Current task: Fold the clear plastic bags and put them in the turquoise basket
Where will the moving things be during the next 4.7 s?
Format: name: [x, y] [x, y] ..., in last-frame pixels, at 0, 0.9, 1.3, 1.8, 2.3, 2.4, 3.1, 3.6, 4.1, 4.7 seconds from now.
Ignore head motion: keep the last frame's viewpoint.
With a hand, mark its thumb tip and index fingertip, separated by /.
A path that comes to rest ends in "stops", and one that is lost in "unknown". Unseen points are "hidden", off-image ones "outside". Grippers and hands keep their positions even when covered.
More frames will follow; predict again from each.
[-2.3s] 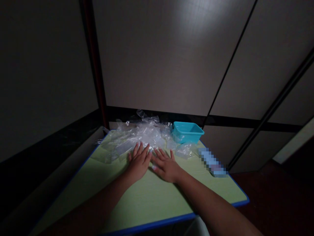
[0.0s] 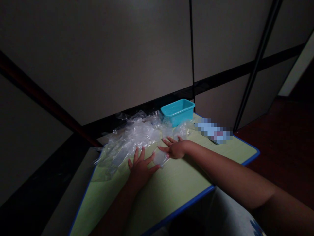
left hand: [157, 166]/[154, 154] [152, 161]/[153, 157] [152, 162]/[154, 159] [155, 163]/[154, 156] [156, 165]/[155, 156] [156, 165]/[155, 156] [154, 163]/[153, 158] [156, 165]/[153, 157] [155, 163]/[153, 155] [156, 163]/[153, 155]
right hand: [166, 158]/[158, 148] [164, 153]/[161, 152] [165, 157]/[161, 155] [164, 161]/[159, 153] stops

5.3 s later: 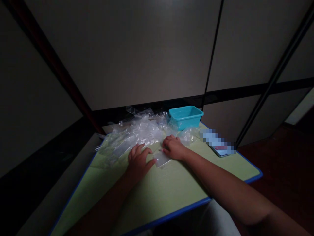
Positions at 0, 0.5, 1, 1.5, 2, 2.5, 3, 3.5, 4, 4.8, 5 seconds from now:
small folded clear plastic bag: [161, 159] [163, 160] [164, 161] [164, 161] [162, 160] [159, 156] [158, 156] [156, 155] [156, 150] [156, 145] [156, 145]
left hand: [154, 159]/[152, 155] [158, 166]/[154, 154] [159, 168]/[155, 155] [159, 169]/[154, 155] [155, 158]/[154, 155] [152, 154]/[152, 157] [153, 153]/[152, 155] [151, 152]/[151, 155] [154, 155]/[154, 156] [150, 151]/[153, 151] [150, 150]/[153, 151]
right hand: [163, 151]/[164, 148] [162, 146]/[164, 149] [163, 146]/[165, 150] [161, 152]/[166, 154] [163, 156]/[166, 156] [160, 153]/[163, 152] [159, 156]/[162, 154] [159, 153]/[163, 151] [160, 150]/[160, 149] [158, 150]/[159, 148] [158, 152]/[158, 150]

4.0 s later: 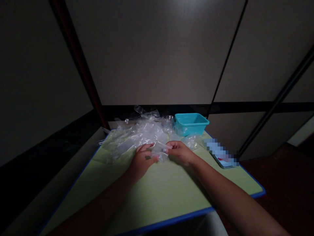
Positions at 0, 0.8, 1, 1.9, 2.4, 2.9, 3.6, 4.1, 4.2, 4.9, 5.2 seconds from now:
small folded clear plastic bag: [160, 152] [161, 147] [161, 146] [156, 160] [158, 152] [158, 155] [161, 153] [162, 152] [163, 151] [199, 118] [199, 118]
left hand: [158, 157]/[157, 157] [155, 152]/[157, 153] [154, 151]/[156, 152] [158, 155]/[160, 157] [155, 151]/[154, 155] [156, 151]/[156, 153] [156, 151]/[154, 154] [153, 149]/[151, 152] [153, 148]/[150, 151] [173, 123]/[171, 125] [179, 119]/[175, 124]
right hand: [165, 152]/[165, 151] [164, 152]/[163, 150] [163, 154]/[162, 152] [158, 169]/[160, 166] [163, 150]/[168, 151] [163, 153]/[167, 153] [164, 149]/[169, 149] [163, 147]/[167, 147] [164, 145]/[167, 145] [206, 119]/[203, 122] [206, 120]/[203, 122]

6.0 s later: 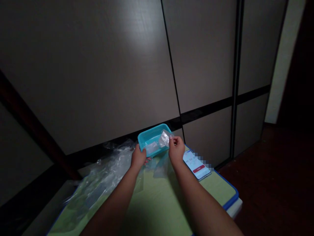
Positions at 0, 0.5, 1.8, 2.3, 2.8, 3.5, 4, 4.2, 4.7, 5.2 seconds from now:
small folded clear plastic bag: [165, 138] [161, 142] hidden [158, 148] [159, 149] [161, 150] [159, 148] [159, 149] [158, 147] hidden
turquoise plastic basket: [155, 141] [158, 144] [161, 142] [161, 143] [161, 142] [161, 142] [160, 142] [160, 142] [158, 144] [158, 144]
left hand: [145, 148]/[144, 145] [149, 150]/[148, 148] [150, 148]/[150, 147] [149, 148]/[150, 147] [149, 148]/[150, 147] [149, 149]/[149, 147] [149, 149]/[149, 147] [149, 149]/[150, 148] [149, 149]/[152, 148] [147, 148]/[149, 148]
right hand: [171, 138]/[171, 140] [167, 141]/[167, 143] [153, 143]/[157, 142] [152, 145]/[155, 144] unknown

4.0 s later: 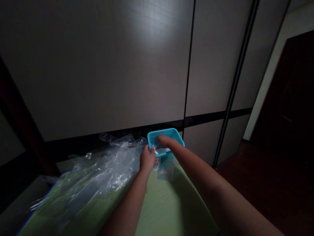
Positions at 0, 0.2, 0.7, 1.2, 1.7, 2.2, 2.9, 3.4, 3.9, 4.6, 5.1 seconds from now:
large clear plastic bag: hidden hidden hidden hidden [121, 152] [112, 141] [127, 171] [127, 176] [126, 192] [128, 212] [130, 207]
left hand: [154, 148]/[153, 146] [154, 147]/[153, 147] [154, 148]/[155, 147] [153, 147]/[152, 147] [128, 152]/[123, 148] [107, 136]/[100, 126] [115, 187]/[112, 170] [113, 189]/[110, 191] [105, 188]/[106, 191] [117, 208]/[115, 213] [90, 185]/[123, 187]
right hand: [159, 149]/[155, 145] [158, 150]/[154, 146] [157, 143]/[155, 141] [164, 154]/[162, 151] [162, 149]/[161, 148] [162, 145]/[158, 132] [139, 172]/[138, 162] [145, 167]/[147, 174] [148, 162]/[150, 169] [141, 176]/[144, 182] [148, 172]/[147, 177]

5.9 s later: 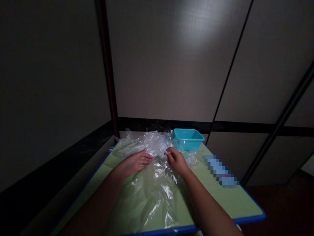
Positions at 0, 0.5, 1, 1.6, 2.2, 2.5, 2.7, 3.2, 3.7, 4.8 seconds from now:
large clear plastic bag: [151, 190] [150, 195] [154, 188] [160, 191] [156, 190] [155, 190] [157, 190] [156, 189] [158, 189] [155, 194]
left hand: [147, 151]/[152, 157] [152, 160]/[150, 161] [149, 156]/[147, 154] [170, 185]/[165, 161] [158, 178]/[151, 160] [158, 167]/[153, 155] [171, 179]/[168, 163] [155, 165]/[148, 158] [165, 183]/[164, 165] [167, 178]/[172, 170]
right hand: [166, 153]/[165, 156] [165, 155]/[165, 158] [172, 158]/[171, 160] [171, 149]/[169, 145] [159, 168]/[163, 155] [159, 172]/[164, 154] [160, 174]/[165, 155] [158, 172]/[164, 155] [168, 161]/[170, 148] [163, 223]/[162, 187]

